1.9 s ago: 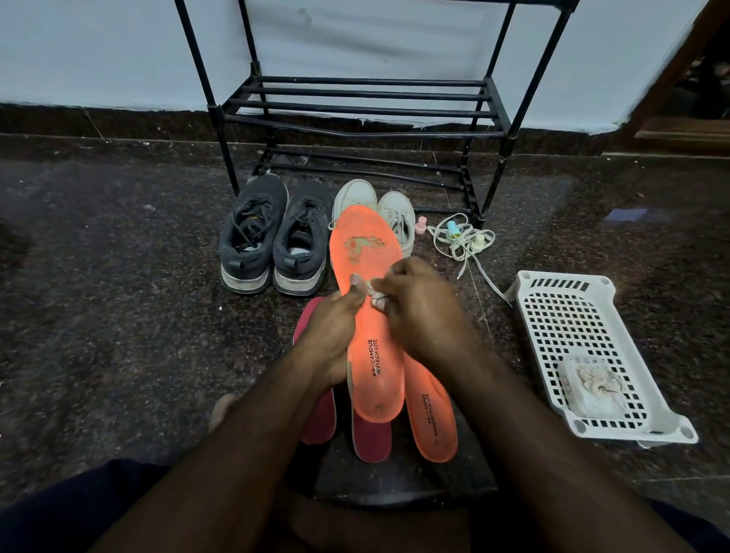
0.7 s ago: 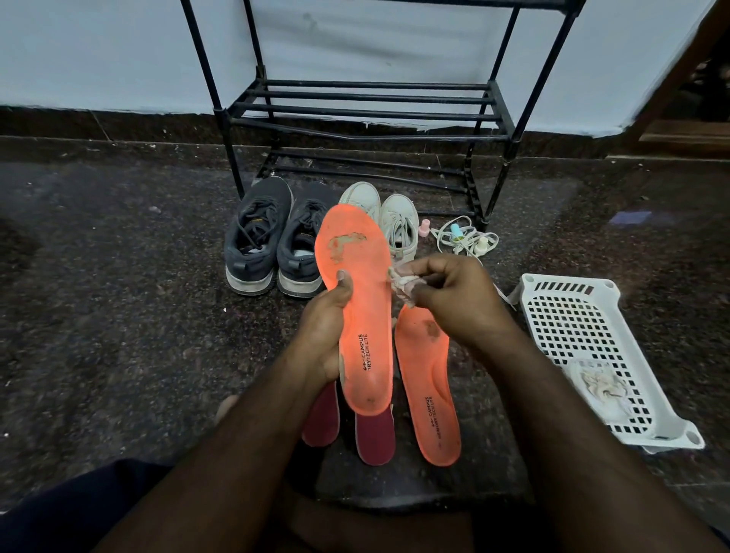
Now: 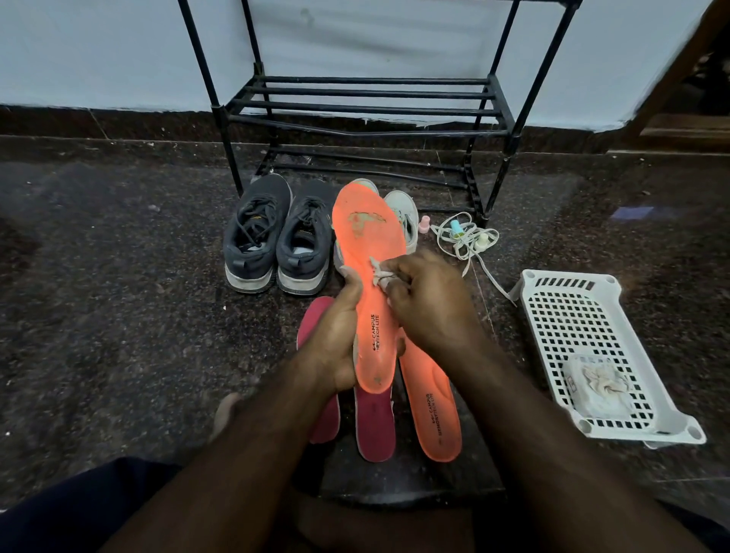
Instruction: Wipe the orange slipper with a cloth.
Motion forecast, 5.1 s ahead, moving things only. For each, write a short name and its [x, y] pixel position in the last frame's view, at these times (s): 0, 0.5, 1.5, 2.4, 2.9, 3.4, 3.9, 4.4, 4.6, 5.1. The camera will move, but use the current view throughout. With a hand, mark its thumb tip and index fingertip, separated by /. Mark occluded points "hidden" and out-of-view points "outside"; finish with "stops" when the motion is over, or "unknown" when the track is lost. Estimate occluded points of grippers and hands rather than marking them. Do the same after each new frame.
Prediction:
orange insole: [372, 286] [365, 270] [376, 264] [378, 260] [371, 257] [368, 259] [369, 262] [371, 257] [369, 259] [364, 262]
small crumpled white cloth: [382, 276] [362, 308] [396, 272] [373, 312] [382, 300] [372, 294] [374, 292] [363, 308] [363, 327] [355, 321]
left hand: [352, 263]/[406, 276] [336, 265]/[394, 281] [355, 263]/[397, 267] [353, 270]/[393, 280] [351, 268]/[385, 270] [355, 272]/[387, 274] [358, 273]/[393, 282] [350, 271]/[384, 277] [343, 268]/[388, 278] [340, 263]/[388, 280]
right hand: [393, 280]/[383, 266] [371, 308]/[357, 303] [401, 274]/[390, 260] [381, 309]/[370, 309] [389, 302]/[373, 296] [387, 289]/[371, 267] [378, 291]/[376, 285] [369, 307]/[365, 312] [371, 321]/[364, 322] [363, 317]/[353, 316]

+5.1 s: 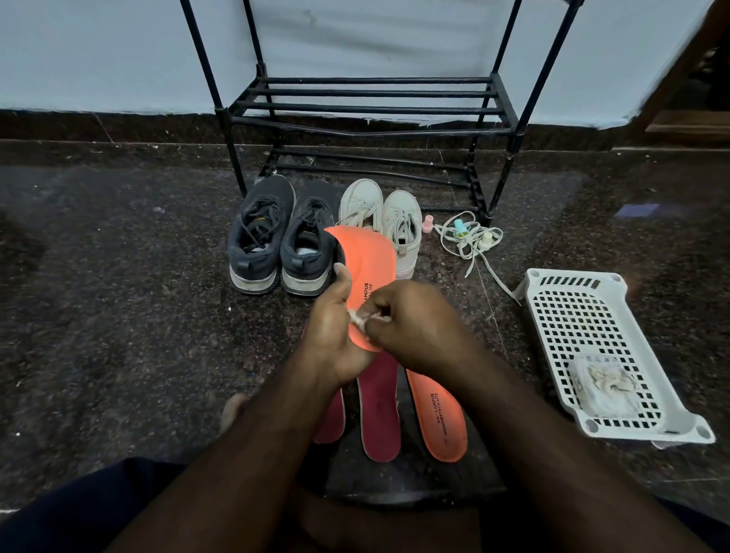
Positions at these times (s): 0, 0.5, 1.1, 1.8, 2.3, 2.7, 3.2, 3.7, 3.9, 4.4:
orange insole: [368, 262] [365, 260] [357, 260] [370, 258] [370, 259] [353, 255] [333, 250] [321, 246] [321, 246] [338, 252]
small crumpled white cloth: [359, 322] [355, 325] [368, 324] [373, 310] [376, 320] [370, 320] [372, 305] [357, 320] [364, 310] [387, 282]
left hand: [344, 264]/[392, 280] [340, 266]/[389, 288] [329, 261]/[381, 271] [349, 268]/[371, 271] [350, 271]/[370, 266] [335, 268]/[355, 259] [317, 267]/[337, 255] [315, 261]/[330, 251] [316, 260]/[319, 249] [330, 254]/[353, 260]
right hand: [368, 317]/[358, 316] [363, 319]/[349, 319] [383, 321]/[363, 323] [376, 312]/[367, 299] [381, 318]/[370, 314] [379, 316]/[364, 308] [380, 309]/[365, 299] [368, 319]/[354, 308] [375, 310]/[361, 297] [397, 289]/[382, 269]

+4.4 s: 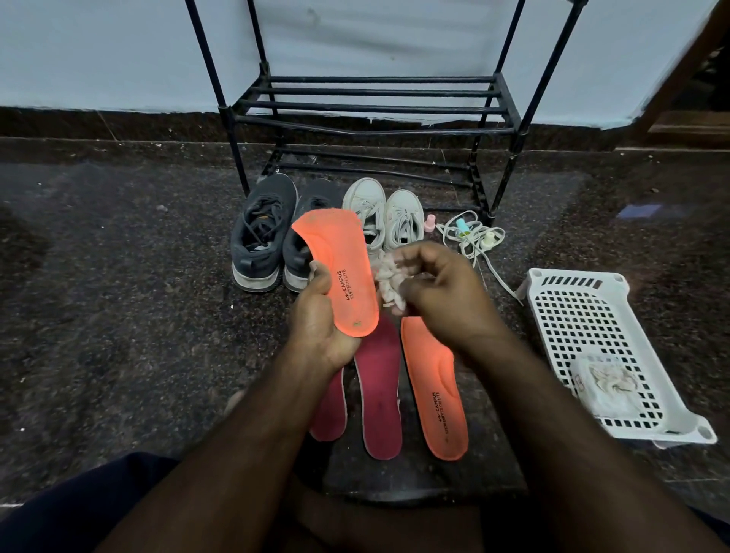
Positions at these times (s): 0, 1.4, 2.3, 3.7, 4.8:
orange insole: [341, 251] [360, 260] [359, 263] [369, 266] [361, 274]
small crumpled white cloth: [390, 280] [356, 334] [386, 302] [403, 278] [399, 286]
left hand: [333, 253]/[356, 259] [334, 262]/[385, 277] [357, 280]/[365, 275] [369, 287]/[377, 274] [363, 299]/[365, 256]
right hand: [400, 288]/[385, 267] [360, 333]/[344, 330] [393, 302]/[383, 294] [412, 281]/[405, 268] [407, 286]/[399, 276]

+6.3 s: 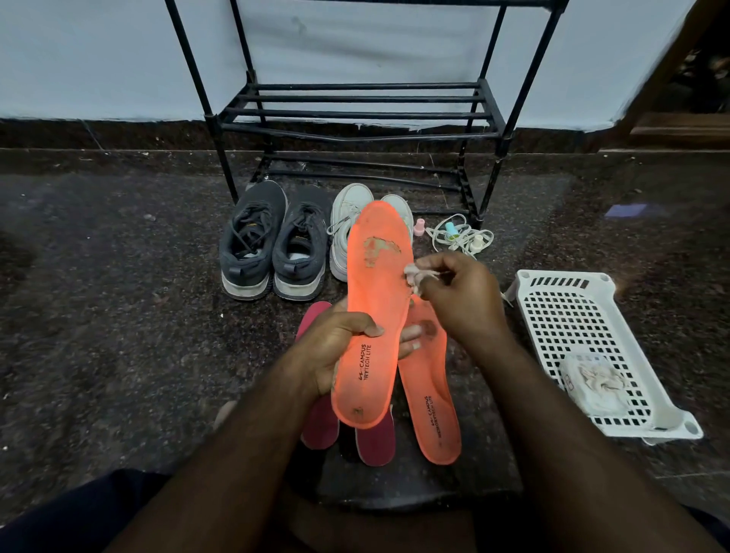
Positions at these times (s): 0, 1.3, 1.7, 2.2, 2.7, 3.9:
orange insole: [378, 308] [367, 312] [358, 308] [354, 303] [362, 298] [377, 275]
small crumpled white cloth: [417, 277] [361, 323] [354, 331] [353, 322] [379, 296] [353, 312]
left hand: [386, 337]/[398, 290] [335, 270]/[382, 275] [331, 266]/[381, 275] [336, 269]/[382, 281] [333, 262]/[385, 276] [373, 292]/[393, 299]
right hand: [424, 278]/[414, 265] [361, 324]/[351, 313] [359, 330]/[349, 326] [358, 322]/[349, 320] [381, 299]/[378, 286] [351, 311]/[352, 308]

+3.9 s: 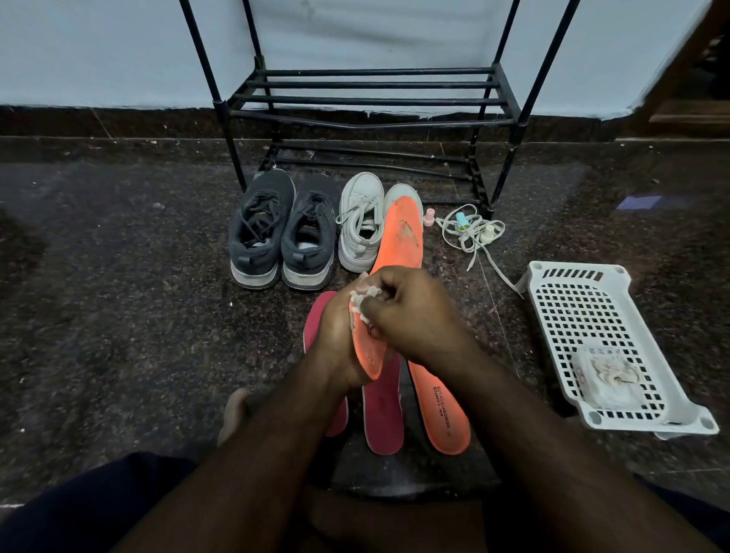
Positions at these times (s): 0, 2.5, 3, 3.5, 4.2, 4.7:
orange insole: [389, 265] hidden [391, 339] [394, 347] [399, 345] [394, 338]
small crumpled white cloth: [364, 301] [394, 276] [435, 238] [386, 262] [424, 248] [404, 257]
right hand: [362, 300]/[362, 298] [395, 274]/[388, 263] [440, 237]/[435, 226] [399, 261]/[391, 248] [422, 245]/[419, 229] [412, 256]/[402, 244]

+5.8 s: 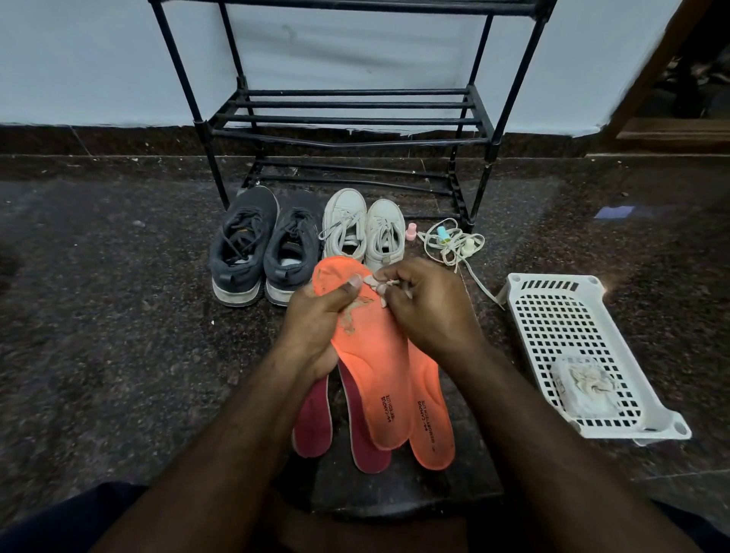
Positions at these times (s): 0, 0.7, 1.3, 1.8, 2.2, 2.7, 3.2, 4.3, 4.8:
orange insole: [370, 349] [363, 331] [354, 330] [358, 324] [352, 321] [339, 315] [347, 293] [332, 272] [332, 272]
small crumpled white cloth: [380, 285] [388, 280] [380, 302] [391, 295] [383, 317] [379, 323] [381, 298] [385, 297] [419, 312]
left hand: [365, 286]/[365, 282] [373, 297]/[373, 285] [355, 291]/[355, 284] [357, 294]/[369, 286] [356, 300]/[351, 286] [341, 291]/[342, 285] [364, 305]/[373, 298] [367, 298]/[375, 284] [365, 304]/[372, 283]
right hand: [386, 286]/[378, 274] [389, 280]/[384, 268] [381, 302]/[374, 296] [386, 296]/[381, 287] [381, 315]/[373, 312] [372, 325]/[368, 319] [379, 297]/[373, 288] [379, 299]/[376, 287] [414, 303]/[398, 287]

